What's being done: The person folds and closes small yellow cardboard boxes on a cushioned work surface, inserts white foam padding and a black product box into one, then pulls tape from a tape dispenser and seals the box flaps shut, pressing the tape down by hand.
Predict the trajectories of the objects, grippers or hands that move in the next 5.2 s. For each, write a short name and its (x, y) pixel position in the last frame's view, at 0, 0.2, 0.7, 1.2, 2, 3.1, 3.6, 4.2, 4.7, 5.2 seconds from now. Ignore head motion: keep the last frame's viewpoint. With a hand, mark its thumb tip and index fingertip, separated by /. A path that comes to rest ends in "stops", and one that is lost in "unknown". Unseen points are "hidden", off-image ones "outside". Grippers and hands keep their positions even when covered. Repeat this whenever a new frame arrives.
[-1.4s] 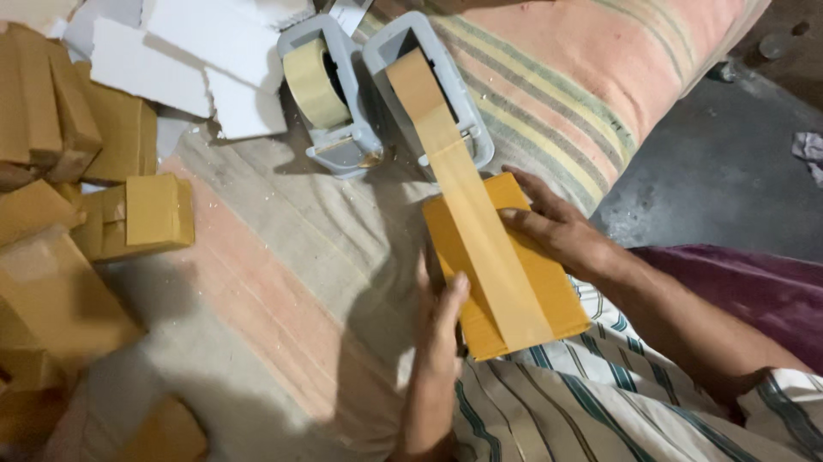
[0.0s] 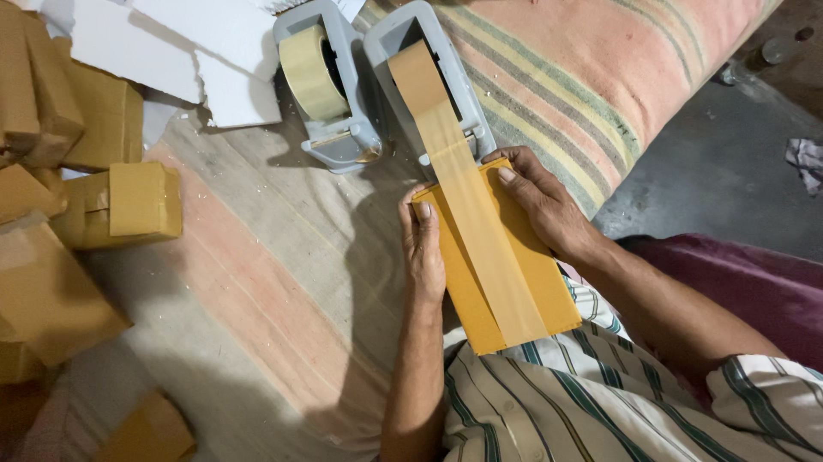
small yellow cardboard box: (495, 257) (495, 257) (497, 256) (494, 253) (480, 243) stops
left hand: (419, 208)/(430, 186) (421, 206)/(432, 185) (421, 208)/(430, 186) (431, 209)/(429, 186) (435, 212)/(429, 183) (435, 214)/(426, 183) (440, 218)/(421, 187) (444, 216)/(427, 194) stops
right hand: (505, 172)/(488, 170) (506, 174)/(490, 168) (506, 173)/(489, 164) (503, 175)/(490, 162) (436, 302)/(461, 210) (433, 288)/(455, 201) (481, 215)/(497, 149) (466, 234)/(481, 167) (465, 233)/(472, 179) (462, 222)/(471, 173)

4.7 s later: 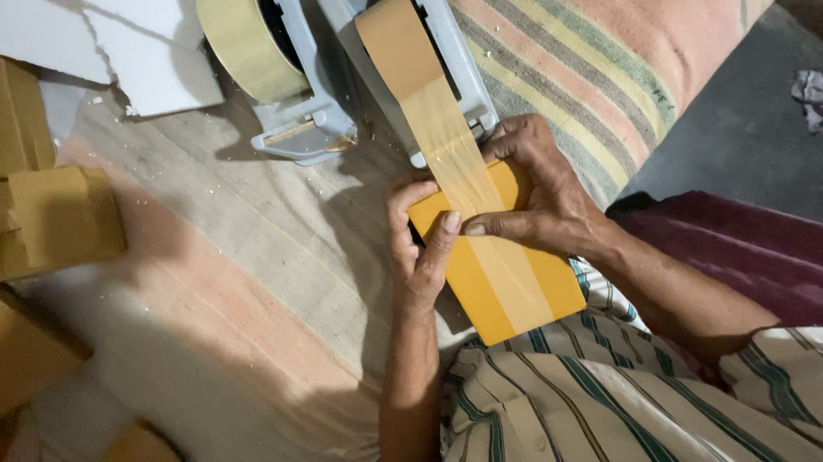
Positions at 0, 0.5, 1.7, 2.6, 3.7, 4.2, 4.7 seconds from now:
small yellow cardboard box: (496, 250) (498, 250) (482, 223) (508, 249) (518, 284) (496, 273) (522, 286)
left hand: (450, 213)/(433, 185) (452, 213)/(430, 183) (466, 250)/(412, 221) (468, 233)/(447, 231) (454, 286)/(456, 272) (394, 275)/(436, 241) (446, 297)/(442, 230)
right hand: (473, 234)/(480, 167) (471, 225)/(480, 163) (488, 251)/(537, 174) (532, 212)/(560, 177) (563, 229)/(571, 206) (566, 188)/(531, 192) (554, 231)/(521, 196)

